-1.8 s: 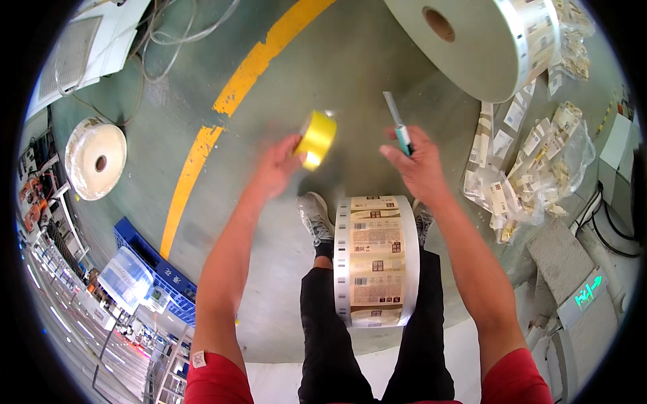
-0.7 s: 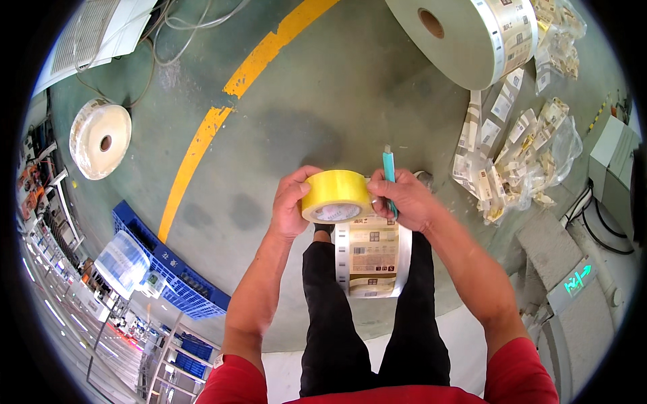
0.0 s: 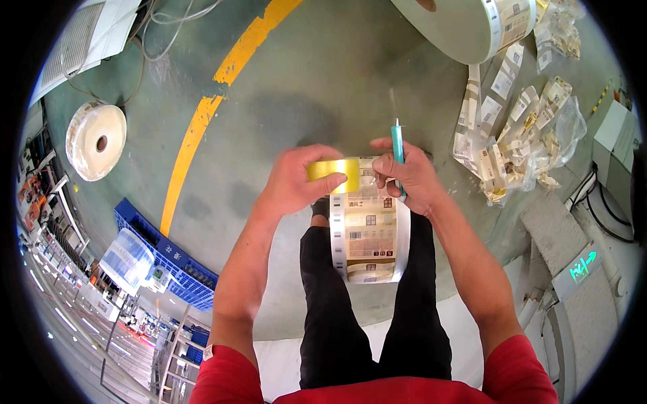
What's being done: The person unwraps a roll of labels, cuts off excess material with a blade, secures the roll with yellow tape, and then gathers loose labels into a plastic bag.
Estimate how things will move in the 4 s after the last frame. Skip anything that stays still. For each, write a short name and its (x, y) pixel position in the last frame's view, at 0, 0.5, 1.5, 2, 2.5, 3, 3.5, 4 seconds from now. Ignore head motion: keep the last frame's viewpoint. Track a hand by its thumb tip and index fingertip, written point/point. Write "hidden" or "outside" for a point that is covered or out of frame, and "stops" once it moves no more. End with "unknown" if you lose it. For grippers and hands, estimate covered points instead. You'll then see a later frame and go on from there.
yellow tape roll: (333, 176) (308, 186) (299, 202) (303, 206) (300, 207) (291, 209) (292, 207) (292, 189)
teal utility knife: (397, 144) (463, 161) (479, 183) (459, 194) (362, 219) (340, 191) (319, 195) (309, 139)
large printed label roll: (370, 222) (370, 222) (370, 222) (370, 222) (370, 222) (359, 219) (353, 225) (359, 217)
left hand: (343, 178)/(338, 162) (314, 198)/(315, 171) (310, 204)/(310, 198) (320, 205)/(322, 199) (316, 213)/(323, 198) (312, 204)/(312, 202) (310, 201)/(304, 201) (304, 177)/(308, 177)
right hand: (378, 161)/(380, 164) (445, 168)/(447, 175) (465, 191)/(468, 196) (448, 195)/(452, 201) (376, 228)/(366, 212) (354, 193)/(359, 185) (334, 180)/(335, 179) (311, 157)/(323, 156)

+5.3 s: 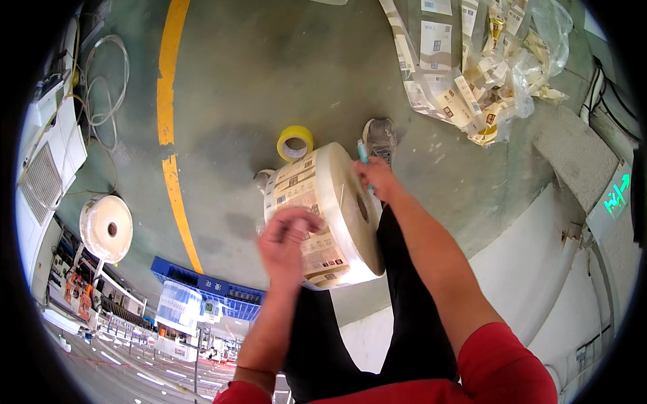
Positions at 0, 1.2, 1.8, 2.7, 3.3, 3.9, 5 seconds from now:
teal utility knife: (363, 154) hidden (490, 151) (557, 177) (594, 66) hidden hidden
left hand: (306, 219)/(310, 214) (398, 172)/(400, 168) (442, 219)/(449, 211) (548, 142)/(546, 141) unknown
right hand: (356, 163)/(360, 168) (373, 165)/(374, 164) (478, 159)/(481, 158) (554, 173)/(548, 176) (591, 63)/(590, 68) unknown

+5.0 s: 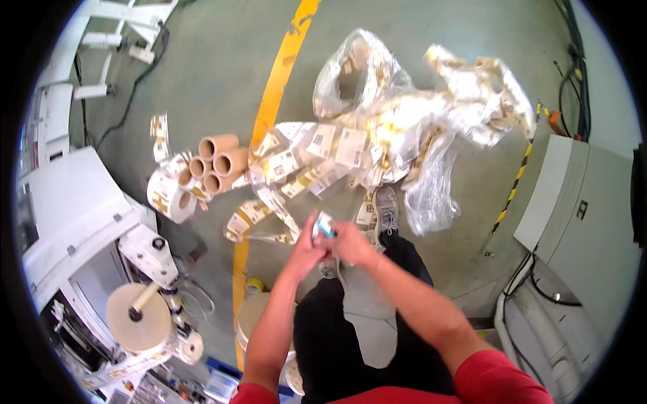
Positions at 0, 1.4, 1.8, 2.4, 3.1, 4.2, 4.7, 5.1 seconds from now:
teal utility knife: (326, 229) (329, 145) (327, 139) (323, 131) (309, 127) (304, 129) (306, 130) (311, 135)
bunch of loose label strips and plastic wrap: (399, 131) (358, 123) (440, 71) (400, 86) stops
cardboard core with leftover labels: hidden (209, 195) (269, 222) (303, 157) stops
left hand: (326, 246)/(312, 211) (210, 200)/(204, 199) (260, 218)/(256, 218) (289, 140)/(292, 140) (289, 131)/(288, 137) stops
right hand: (318, 244)/(320, 243) (342, 142)/(329, 129) (442, 80)/(443, 69) (327, 132)/(335, 145) (313, 129)/(319, 132) (316, 133)/(315, 130) (315, 135)/(316, 132) (321, 140)/(321, 137)

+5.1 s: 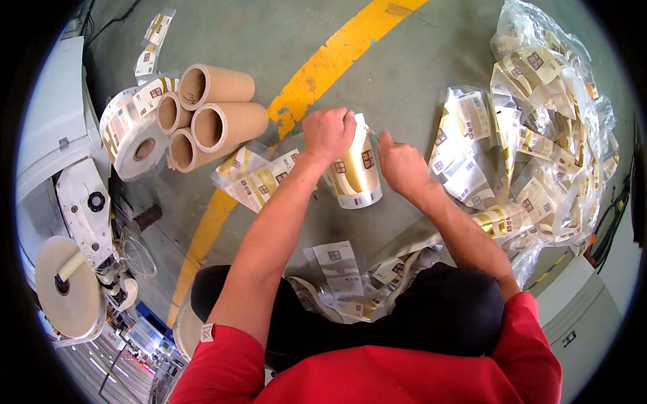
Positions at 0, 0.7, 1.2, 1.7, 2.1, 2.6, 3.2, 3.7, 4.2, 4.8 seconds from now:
teal utility knife: (375, 135) (395, 215) (367, 126) (368, 125) (369, 123) (368, 126) (376, 146) (392, 234) (360, 154) (368, 147)
cardboard core with leftover labels: (354, 164) (350, 162) (351, 164) (352, 164) (353, 163) (353, 164) (353, 164) (348, 162) (343, 183) (350, 196)
left hand: (352, 112)/(342, 124) (346, 112)/(337, 123) (345, 113)/(337, 123) (346, 113)/(336, 124) (348, 113)/(339, 123) (350, 112)/(339, 124) (350, 114)/(342, 124) (342, 112)/(331, 123) (325, 151)/(328, 151) (331, 180)/(333, 176)
right hand: (387, 152)/(389, 147) (400, 215)/(402, 211) (372, 131)/(371, 135) (371, 132)/(371, 135) (375, 132)/(378, 134) (374, 138)/(381, 139) (379, 157)/(386, 156) (399, 229)/(402, 224) (351, 170)/(361, 154) (367, 163)/(371, 142)

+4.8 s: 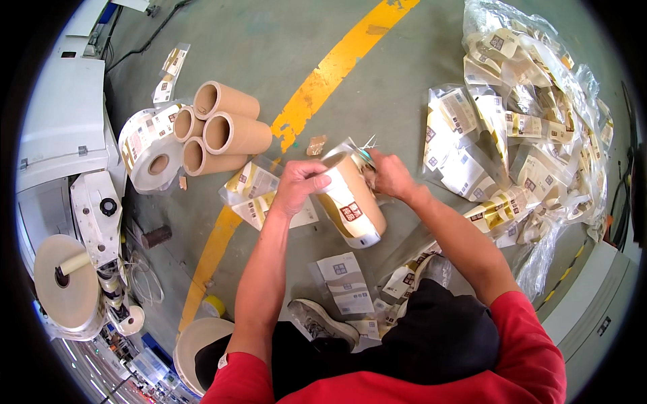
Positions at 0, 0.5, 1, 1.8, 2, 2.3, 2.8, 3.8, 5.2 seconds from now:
teal utility knife: (364, 156) (382, 157) (565, 128) (319, 176) (394, 150) (426, 131) (489, 92) hidden hidden
cardboard core with leftover labels: (350, 200) (358, 188) (303, 120) (188, 219) (199, 195) (201, 191) (208, 199) stops
loose gold and white label sheet: (258, 197) (258, 197) (258, 197) (289, 172) (336, 170) (504, 132) (505, 144) hidden hidden
left hand: (327, 177)/(331, 177) (338, 165)/(335, 173) (301, 131)/(287, 135) (185, 219)/(185, 226) (203, 201)/(199, 207) (214, 197)/(208, 200) (221, 224)/(209, 216) outside/(224, 402) outside/(209, 363)
right hand: (364, 170)/(367, 152) (389, 168)/(391, 161) (562, 137)/(566, 130) (332, 181)/(326, 170) (407, 155)/(402, 150) (588, 162)/(589, 153) (504, 100)/(497, 99) unknown

